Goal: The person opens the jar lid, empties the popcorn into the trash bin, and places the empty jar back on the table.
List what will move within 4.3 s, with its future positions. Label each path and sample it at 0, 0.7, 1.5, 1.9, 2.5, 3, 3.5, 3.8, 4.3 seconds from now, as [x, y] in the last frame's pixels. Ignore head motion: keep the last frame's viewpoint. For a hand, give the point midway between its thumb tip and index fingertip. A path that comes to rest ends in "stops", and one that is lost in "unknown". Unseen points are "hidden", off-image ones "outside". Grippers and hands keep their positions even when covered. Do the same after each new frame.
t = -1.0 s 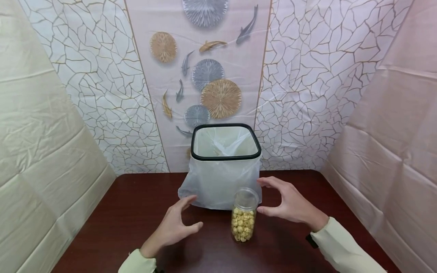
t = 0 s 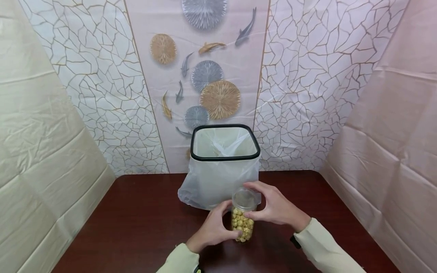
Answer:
clear plastic jar: [242, 218] [243, 218] [230, 218] [226, 215] [218, 214] stops
clear round jar lid: [244, 199] [246, 198] [240, 200] [239, 201] [234, 205] stops
yellow popcorn: [242, 224] [241, 224] [226, 222] [221, 219] [213, 218] stops
left hand: [244, 214] [252, 213] [240, 214] [233, 214] [224, 212] stops
right hand: [247, 199] [245, 199] [242, 201] [239, 200] [238, 204] [236, 205] stops

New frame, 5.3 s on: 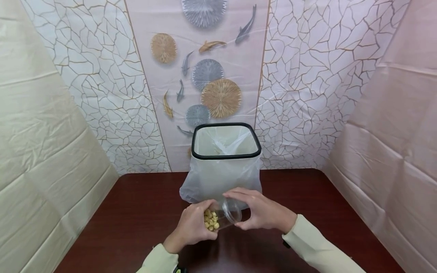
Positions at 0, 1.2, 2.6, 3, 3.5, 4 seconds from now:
right hand: [233, 210] [236, 207] [237, 203] [237, 201] [236, 204] [237, 201]

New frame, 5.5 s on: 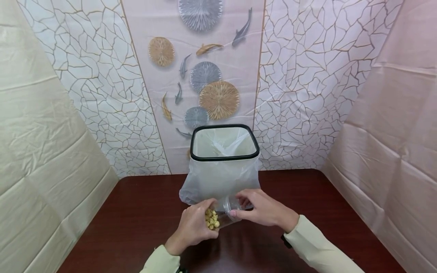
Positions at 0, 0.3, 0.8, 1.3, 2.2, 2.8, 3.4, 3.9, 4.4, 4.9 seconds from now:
clear plastic jar: [216, 216] [216, 215] [215, 215] [205, 214] [189, 218] [190, 219] [177, 210] [161, 182] [166, 151] [176, 137]
clear round jar lid: [234, 208] [234, 208] [235, 206] [245, 208] [258, 238] [262, 242] stops
yellow popcorn: [212, 220] [212, 219] [210, 218] [200, 217] [184, 222] [186, 222] [174, 213] [157, 186] [162, 155] [174, 142]
left hand: [222, 216] [222, 216] [221, 215] [211, 214] [194, 217] [196, 218] [185, 209] [169, 183] [173, 155] [182, 143]
right hand: [236, 204] [236, 205] [238, 204] [247, 206] [261, 236] [264, 243] [267, 202] [274, 151] [253, 131] [247, 138]

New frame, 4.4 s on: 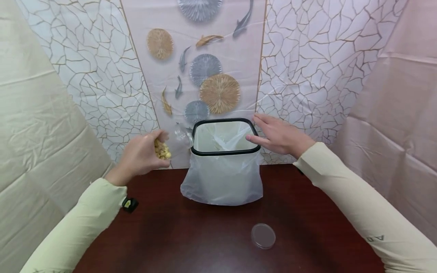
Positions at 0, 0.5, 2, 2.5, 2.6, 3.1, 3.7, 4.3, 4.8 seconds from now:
clear plastic jar: [166, 146] [176, 132] [179, 129] [180, 129] [180, 129] [182, 127] [184, 124] [186, 121] [189, 119]
yellow popcorn: [162, 150] [174, 137] [189, 136] [192, 137] [194, 137] [195, 134] [197, 133] [201, 132] [207, 139]
left hand: [173, 151] [182, 138] [189, 135] [190, 134] [190, 134] [190, 132] [192, 128] [194, 120] [206, 115]
right hand: [254, 126] [249, 133] unknown

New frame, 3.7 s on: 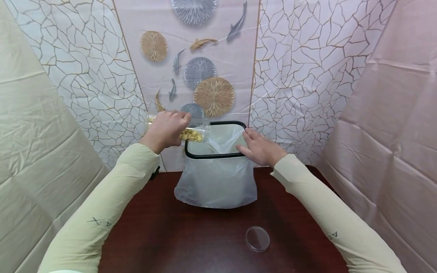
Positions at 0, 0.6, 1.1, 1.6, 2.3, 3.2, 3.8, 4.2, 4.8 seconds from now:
clear plastic jar: [178, 127] [180, 123] [183, 121] [185, 121] [183, 127] [173, 137] [166, 167] [164, 182] [164, 190]
yellow popcorn: [191, 135] [195, 134] [201, 142] hidden hidden hidden hidden hidden hidden
left hand: [186, 130] [188, 122] [201, 117] [203, 117] [195, 128] [185, 136] [176, 161] [174, 177] [173, 183]

